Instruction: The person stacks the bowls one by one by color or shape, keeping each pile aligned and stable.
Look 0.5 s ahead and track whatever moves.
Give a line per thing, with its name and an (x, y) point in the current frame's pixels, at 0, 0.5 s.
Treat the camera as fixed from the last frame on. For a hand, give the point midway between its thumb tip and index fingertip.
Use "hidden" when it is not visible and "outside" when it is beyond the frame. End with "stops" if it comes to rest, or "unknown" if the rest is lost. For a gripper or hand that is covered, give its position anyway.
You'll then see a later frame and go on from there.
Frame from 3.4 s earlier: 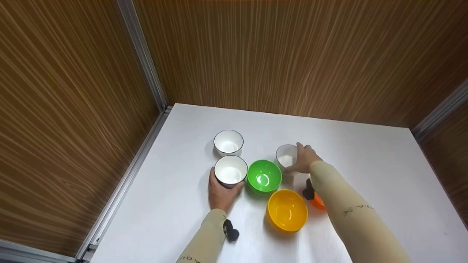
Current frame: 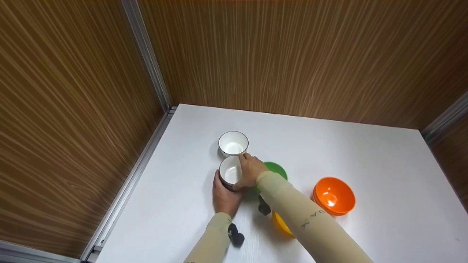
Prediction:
right hand: (240, 168) (241, 158)

